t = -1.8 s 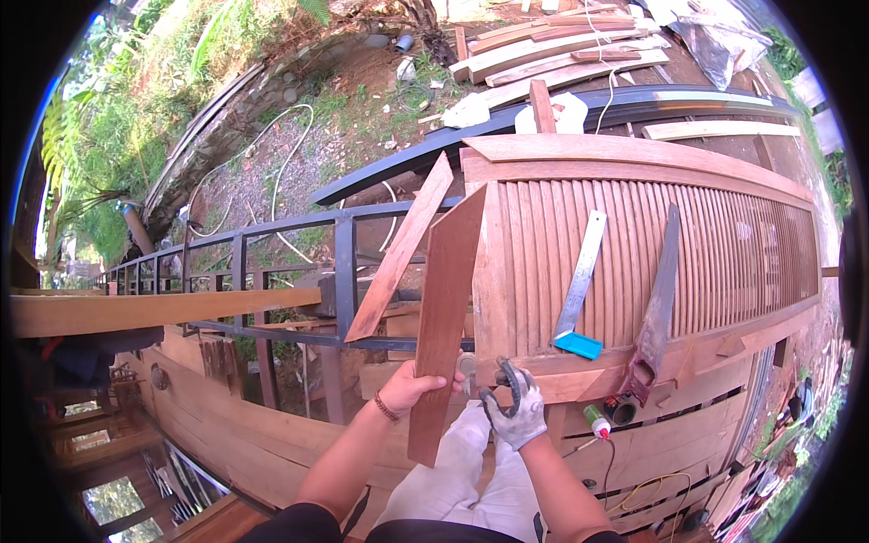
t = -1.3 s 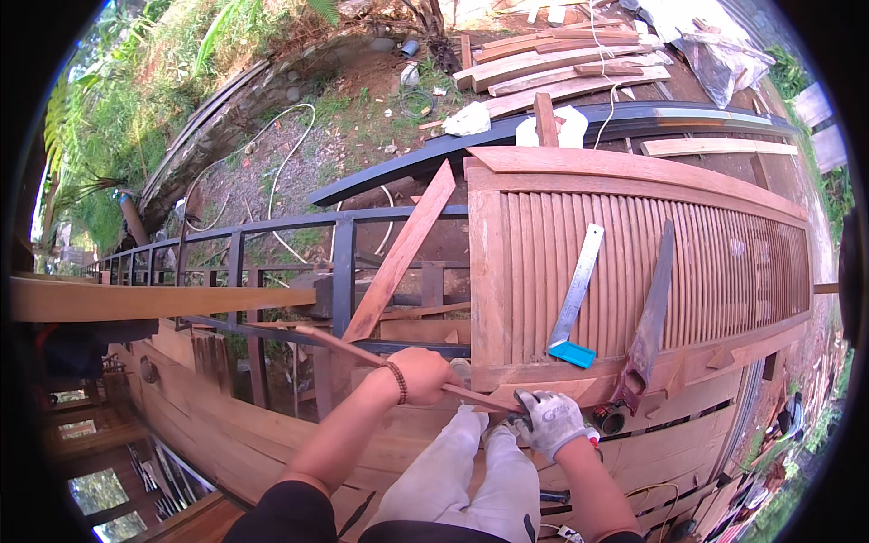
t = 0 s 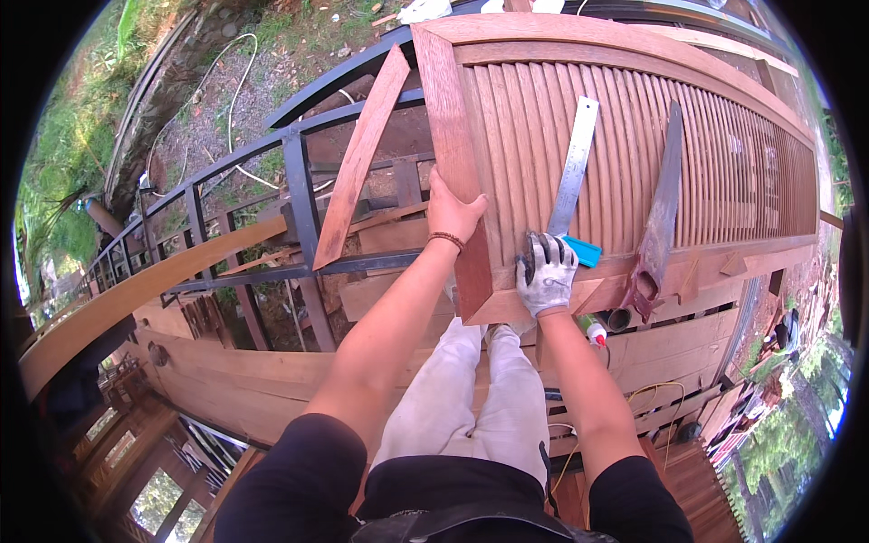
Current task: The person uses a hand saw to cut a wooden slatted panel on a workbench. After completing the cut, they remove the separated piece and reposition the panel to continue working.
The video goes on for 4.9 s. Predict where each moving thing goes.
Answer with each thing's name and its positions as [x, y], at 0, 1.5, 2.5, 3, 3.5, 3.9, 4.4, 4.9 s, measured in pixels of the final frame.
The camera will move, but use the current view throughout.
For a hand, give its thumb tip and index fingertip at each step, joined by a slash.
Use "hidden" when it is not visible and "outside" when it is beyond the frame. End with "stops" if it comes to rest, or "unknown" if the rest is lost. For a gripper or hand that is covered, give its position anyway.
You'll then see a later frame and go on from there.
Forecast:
short mitered reddish wood board: [455, 170] [458, 165] [446, 162] [462, 202] stops
left hand: [482, 198]/[432, 167] [489, 208]/[435, 175] [475, 217]/[444, 193] [440, 346]/[440, 337] unknown
right hand: [521, 263]/[532, 234] [516, 265]/[531, 238] [521, 265]/[536, 235] [520, 254]/[535, 225] [604, 391]/[613, 379] [623, 377]/[629, 373] [587, 378]/[592, 373] [576, 410]/[576, 409]

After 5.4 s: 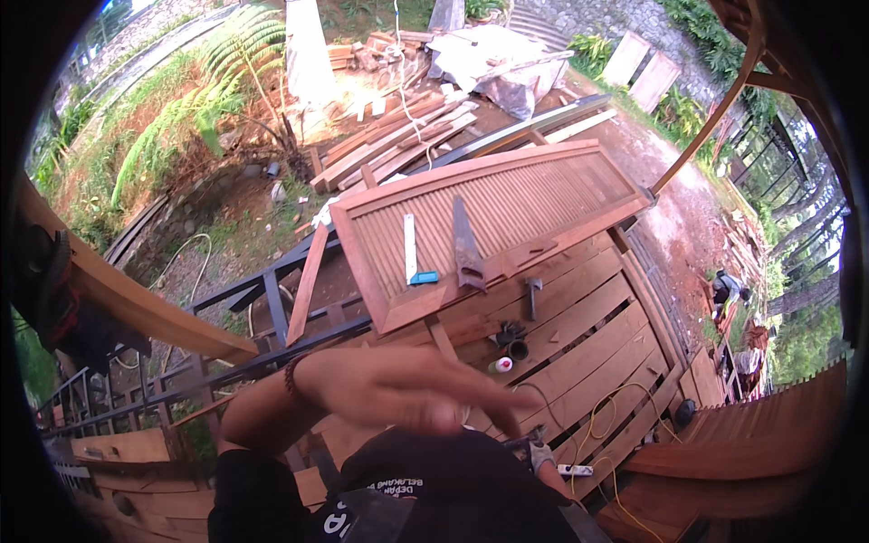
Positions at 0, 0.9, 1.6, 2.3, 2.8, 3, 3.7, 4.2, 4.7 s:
long reddish wood plank: [456, 332] [456, 332] [456, 332] [456, 332] [456, 332] [456, 332] [460, 328] [453, 339] [498, 340]
left hand: [455, 407]/[512, 390] [332, 415]/[331, 414] [382, 407]/[376, 408] [421, 447]/[409, 446] [416, 430]/[411, 431] [419, 440]/[416, 443] [461, 435]/[451, 428] stops
right hand: [520, 440]/[518, 443] [488, 437]/[491, 438] [509, 483]/[508, 487] [554, 429]/[551, 431] [540, 380]/[540, 382] [531, 384]/[533, 386] [460, 350]/[456, 342] [458, 351]/[456, 351] [502, 374]/[502, 374]

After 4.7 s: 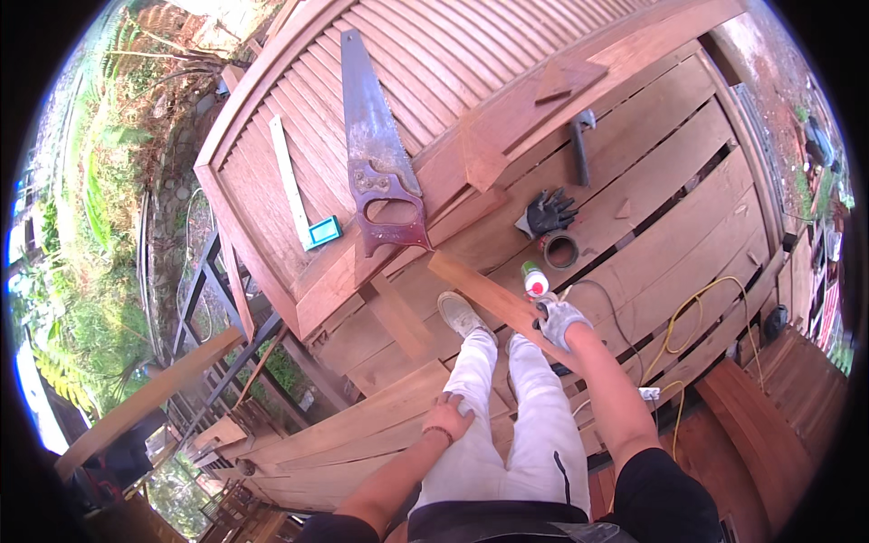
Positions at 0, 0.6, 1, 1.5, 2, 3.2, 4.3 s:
long reddish wood plank: [505, 307] [611, 461] [558, 483] [490, 457] [576, 432] [816, 301] hidden
left hand: [471, 412]/[459, 397] [584, 400]/[592, 379] [564, 413]/[566, 403] [508, 439]/[537, 426] [577, 365]/[578, 382] [810, 273]/[792, 291] [772, 100]/[756, 92]
right hand: [537, 319]/[540, 310] [615, 492]/[570, 471] [545, 516]/[558, 493] [535, 503]/[541, 492] [557, 500]/[565, 486] [724, 444]/[726, 432] unknown

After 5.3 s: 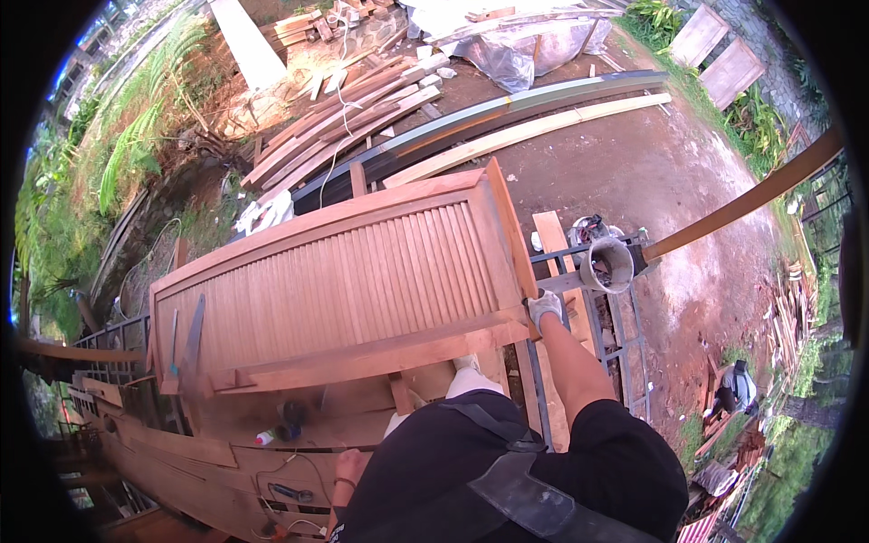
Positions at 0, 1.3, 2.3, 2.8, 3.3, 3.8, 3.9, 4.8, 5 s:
long reddish wood plank: [513, 233] [518, 239] [522, 244] [509, 243] [508, 249] [512, 257] stops
left hand: [360, 450]/[360, 452] [380, 476]/[385, 478] [382, 480]/[388, 479] [379, 469]/[384, 471] [372, 472]/[376, 473] [368, 434]/[368, 435] [355, 411]/[356, 411] [437, 336]/[430, 327] [478, 330]/[464, 313]
right hand: [529, 300]/[537, 299] [532, 307]/[540, 304] [535, 315]/[544, 309] [513, 326]/[531, 297] [528, 331]/[544, 322] [556, 389]/[557, 394] [550, 411]/[551, 415] [571, 438]/[568, 439] [587, 436]/[584, 440]

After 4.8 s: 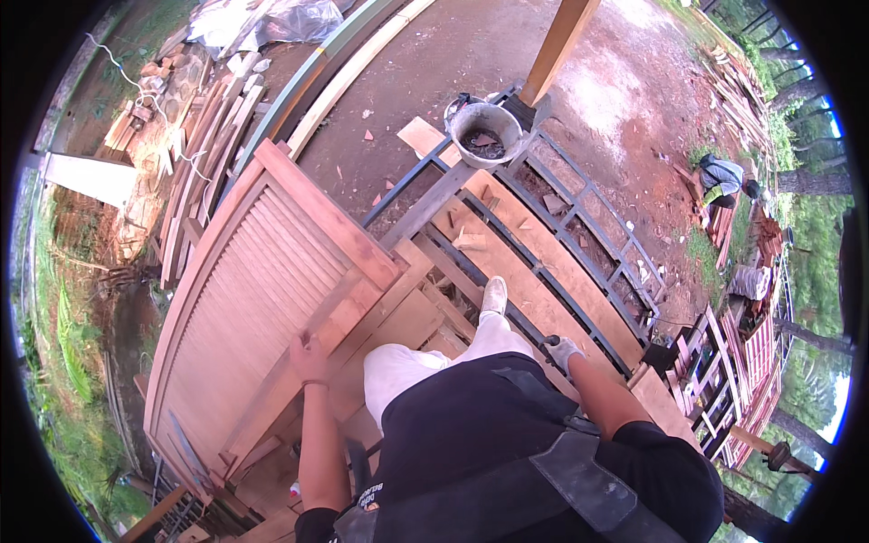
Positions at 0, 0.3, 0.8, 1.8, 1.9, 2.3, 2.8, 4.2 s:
left hand: [314, 335]/[306, 329] [347, 304]/[325, 296] [356, 299]/[332, 295] [354, 263]/[335, 277] [353, 264]/[333, 278] [352, 269]/[332, 281] [318, 315]/[305, 317] [331, 291]/[314, 295]
right hand: [542, 346]/[543, 347] [566, 331]/[566, 334] [588, 335]/[586, 339] [583, 229]/[583, 233] [587, 233]/[586, 235] [583, 245]/[585, 245] [503, 283]/[501, 283] [539, 263]/[535, 259]

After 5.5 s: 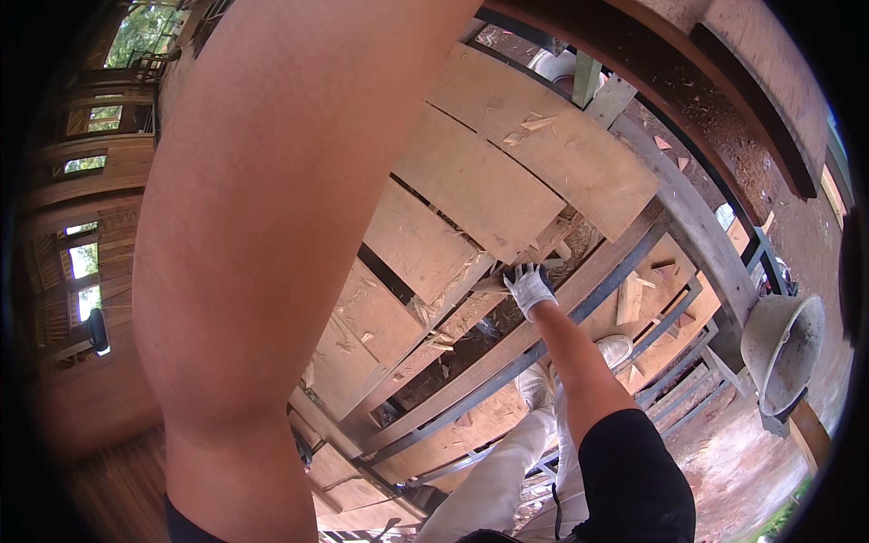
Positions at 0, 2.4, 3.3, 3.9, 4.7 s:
right hand: [516, 286]/[507, 270] [811, 277]/[807, 274] [633, 262]/[635, 266] [568, 257]/[582, 267] [255, 79]/[263, 89]

